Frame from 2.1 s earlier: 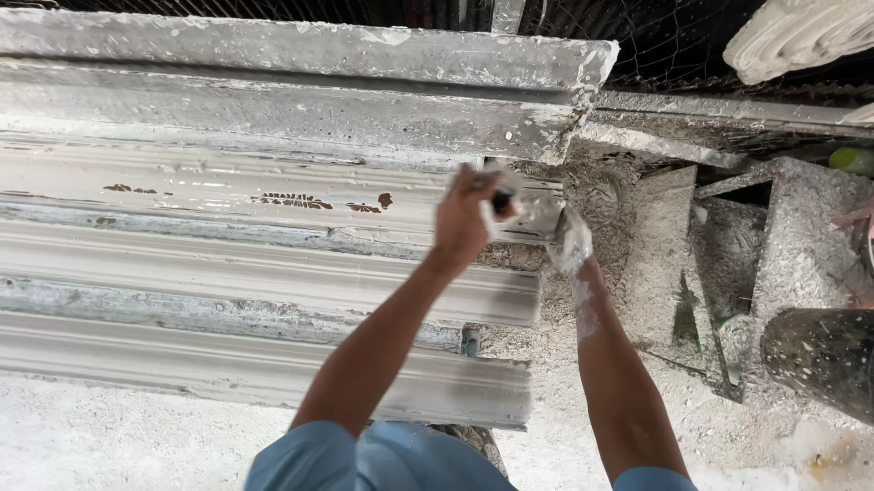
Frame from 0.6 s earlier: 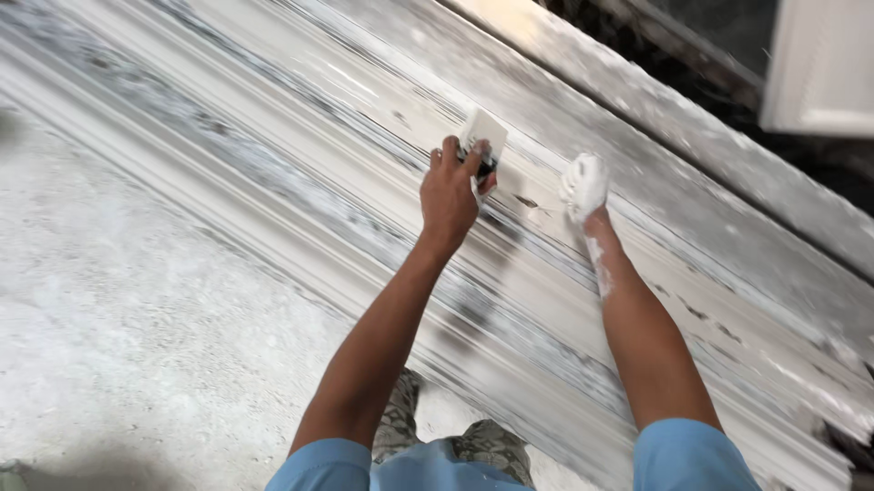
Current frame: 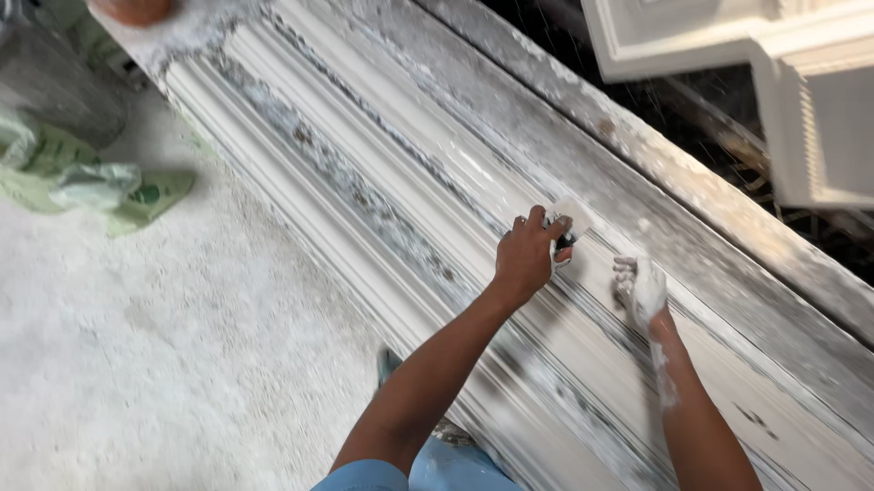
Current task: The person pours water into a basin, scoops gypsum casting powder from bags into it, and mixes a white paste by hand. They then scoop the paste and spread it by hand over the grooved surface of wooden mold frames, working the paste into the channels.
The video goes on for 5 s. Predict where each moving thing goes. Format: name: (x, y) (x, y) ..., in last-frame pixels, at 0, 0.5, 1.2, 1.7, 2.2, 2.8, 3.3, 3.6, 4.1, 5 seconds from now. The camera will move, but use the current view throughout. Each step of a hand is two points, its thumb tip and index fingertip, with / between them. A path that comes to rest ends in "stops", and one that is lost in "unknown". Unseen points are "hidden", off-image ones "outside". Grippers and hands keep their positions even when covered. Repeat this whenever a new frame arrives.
small rectangular plastic scoop: (564, 225) (426, 103) outside outside (370, 90) (287, 13) outside (149, 16) outside (332, 27)
left hand: (567, 250)/(568, 219) (427, 115)/(426, 93) (302, 19)/outside (308, 19)/outside (346, 83)/(356, 78) (255, 10)/(263, 3) outside (150, 17)/(140, 5) outside (328, 28)/(330, 13)
right hand: (640, 250)/(614, 256) (521, 163)/(503, 174) (427, 124)/(409, 132) (419, 121)/(402, 127) (423, 198)/(408, 193) (385, 145)/(369, 144) (284, 56)/(273, 67) (310, 68)/(297, 79) (360, 87)/(346, 92) (437, 208)/(426, 201)

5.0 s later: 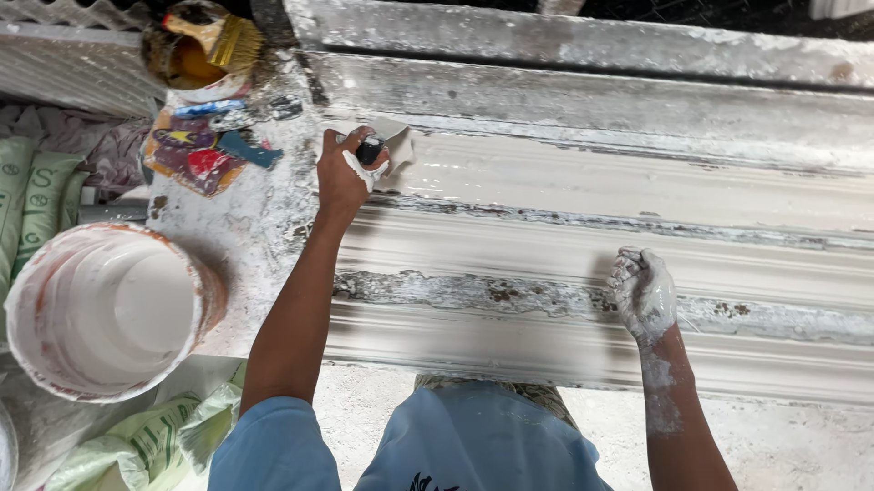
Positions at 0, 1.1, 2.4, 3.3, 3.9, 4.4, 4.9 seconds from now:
small rectangular plastic scoop: (386, 145) outside outside outside outside (862, 264) (477, 245)
left hand: (386, 150)/(371, 130) outside outside outside outside (797, 272)/(756, 258) (468, 271)/(453, 262)
right hand: (648, 250)/(628, 250) outside outside outside outside (873, 207)/(843, 202) (623, 179)/(601, 180)

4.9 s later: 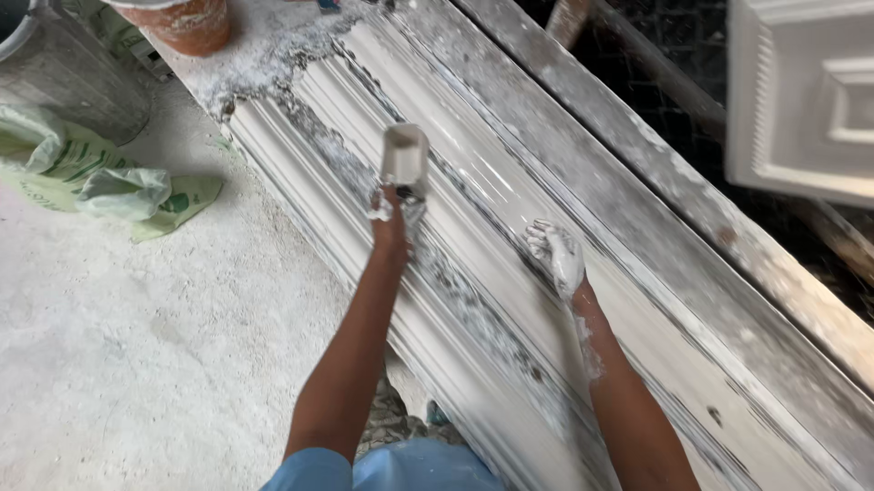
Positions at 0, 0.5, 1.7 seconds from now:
small rectangular plastic scoop: (404, 158) (277, 36) (264, 55)
left hand: (387, 184)/(389, 187) (289, 67)/(285, 74) (431, 113)/(385, 86)
right hand: (549, 227)/(535, 221) (443, 96)/(431, 98) (427, 112)/(427, 99)

